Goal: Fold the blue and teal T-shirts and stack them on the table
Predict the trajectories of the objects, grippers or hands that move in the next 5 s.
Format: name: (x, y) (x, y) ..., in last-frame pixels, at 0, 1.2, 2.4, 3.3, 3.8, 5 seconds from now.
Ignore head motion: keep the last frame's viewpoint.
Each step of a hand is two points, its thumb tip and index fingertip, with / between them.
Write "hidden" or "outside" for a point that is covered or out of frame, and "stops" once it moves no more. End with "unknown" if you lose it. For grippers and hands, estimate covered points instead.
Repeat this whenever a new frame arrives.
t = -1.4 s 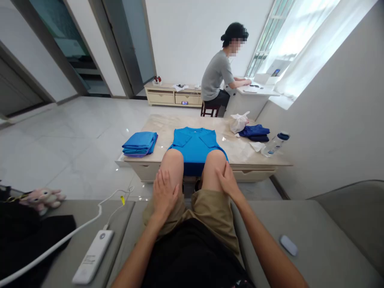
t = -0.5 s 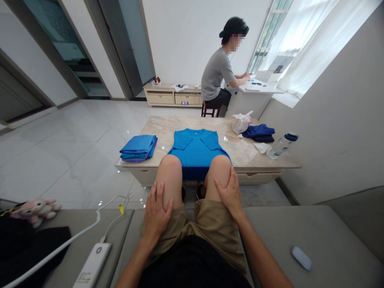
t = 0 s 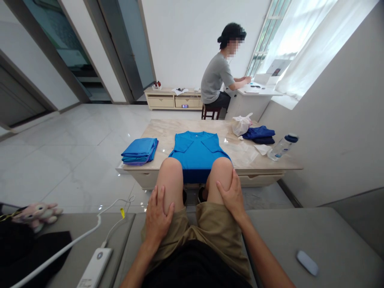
bright blue T-shirt with white print: (197, 154) (197, 154) (197, 154) (197, 154) (197, 162) (195, 145)
left hand: (170, 202)/(163, 186) (170, 202)/(163, 186) (170, 202)/(163, 187) (174, 140)/(172, 141) (182, 138)/(178, 136) (173, 144)/(176, 143)
right hand: (218, 181)/(233, 169) (218, 181)/(234, 169) (219, 181)/(234, 169) (223, 145)/(223, 145) (211, 137)/(213, 134) (219, 143)/(215, 142)

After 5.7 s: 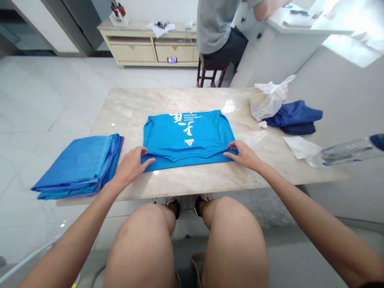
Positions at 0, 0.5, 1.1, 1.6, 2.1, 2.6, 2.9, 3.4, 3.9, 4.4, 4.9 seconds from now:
bright blue T-shirt with white print: (188, 140) (188, 145) (188, 144) (189, 143) (190, 142) (187, 144) (185, 144) (189, 154) (193, 163) (196, 165) (196, 165)
left hand: (152, 158)/(148, 152) (141, 181)/(140, 180) (155, 148)/(152, 152) (158, 152)/(154, 153) (166, 158)/(167, 158) (164, 167)/(163, 168) (166, 151)/(163, 141) (163, 161)/(159, 148) (147, 168)/(150, 164) (147, 137)/(148, 137) (138, 135)/(142, 133)
right hand: (224, 154)/(227, 149) (241, 170)/(239, 171) (225, 140)/(227, 142) (224, 142)/(226, 143) (217, 145)/(224, 142) (224, 155)/(228, 157) (217, 145)/(217, 136) (215, 157)/(216, 144) (221, 171)/(219, 166) (214, 157)/(214, 156) (214, 157)/(214, 157)

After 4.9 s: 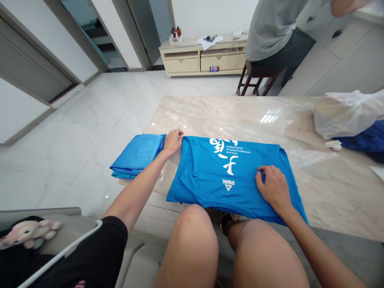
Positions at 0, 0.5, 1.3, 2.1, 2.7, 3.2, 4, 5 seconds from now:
bright blue T-shirt with white print: (232, 176) (232, 175) (230, 176) (228, 175) (227, 175) (229, 174) (231, 167) (241, 164)
left hand: (182, 136)/(184, 135) (181, 131)/(184, 130) (198, 148)/(192, 138) (202, 160)/(202, 148) (202, 160)/(201, 148) (201, 160)/(201, 149) (203, 151)/(203, 141) (227, 171)/(229, 172)
right hand: (258, 172)/(257, 172) (258, 172)/(257, 171) (259, 171)/(257, 171) (285, 149)/(280, 146) (289, 146)/(286, 146) (283, 146)/(282, 150) (265, 147)/(275, 141) (299, 147)/(290, 146)

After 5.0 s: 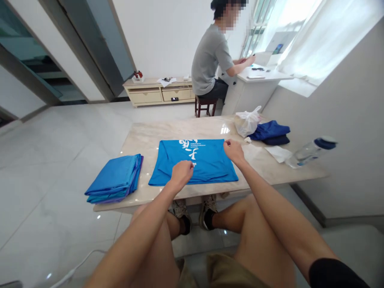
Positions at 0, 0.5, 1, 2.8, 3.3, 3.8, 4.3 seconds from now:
bright blue T-shirt with white print: (195, 159) (195, 159) (195, 161) (181, 168) stops
left hand: (189, 168)/(192, 169) (234, 171)/(221, 166) (227, 174)/(226, 175) (183, 176)/(183, 183) (170, 175)/(167, 180) (167, 177)/(166, 184) (159, 178)/(158, 188)
right hand: (225, 143)/(223, 144) (241, 152)/(238, 153) (234, 153)/(234, 158) (192, 150)/(190, 146) (183, 141)/(183, 140) (177, 143)/(177, 143) (197, 148)/(198, 148)

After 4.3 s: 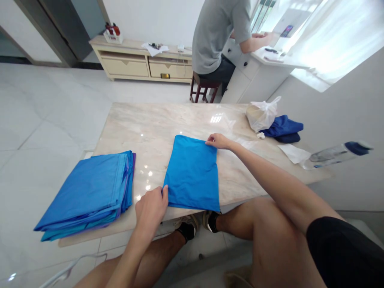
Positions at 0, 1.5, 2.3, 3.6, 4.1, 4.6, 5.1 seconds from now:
bright blue T-shirt with white print: (193, 172) (196, 182) (195, 180) (201, 179) (196, 183) (196, 182) (207, 178)
left hand: (166, 187)/(162, 198) (177, 203)/(177, 201) (185, 172)/(175, 176) (174, 163)/(162, 167) (187, 186)/(184, 172) (176, 183)/(171, 192) (213, 158)/(208, 165)
right hand: (207, 143)/(208, 143) (218, 189)/(214, 187) (209, 176)/(220, 176) (218, 148)/(221, 148) (207, 175)/(200, 163) (207, 160)/(203, 153) (208, 161)/(207, 160)

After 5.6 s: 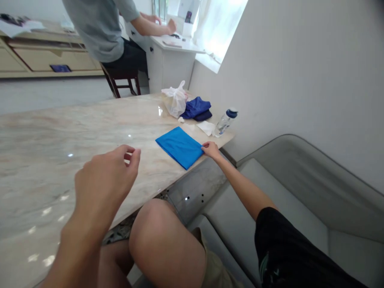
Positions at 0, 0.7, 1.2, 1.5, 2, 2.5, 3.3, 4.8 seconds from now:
bright blue T-shirt with white print: (181, 147) (195, 141) (201, 144) stops
left hand: (137, 152)/(133, 155) (136, 153)/(135, 159) (113, 200)/(117, 200) outside/(107, 274) outside unknown
right hand: (203, 148)/(202, 145) (186, 150)/(184, 142) (204, 198)/(196, 181) (196, 231)/(200, 196) (193, 235)/(196, 194) outside/(187, 238) outside/(197, 253) unknown

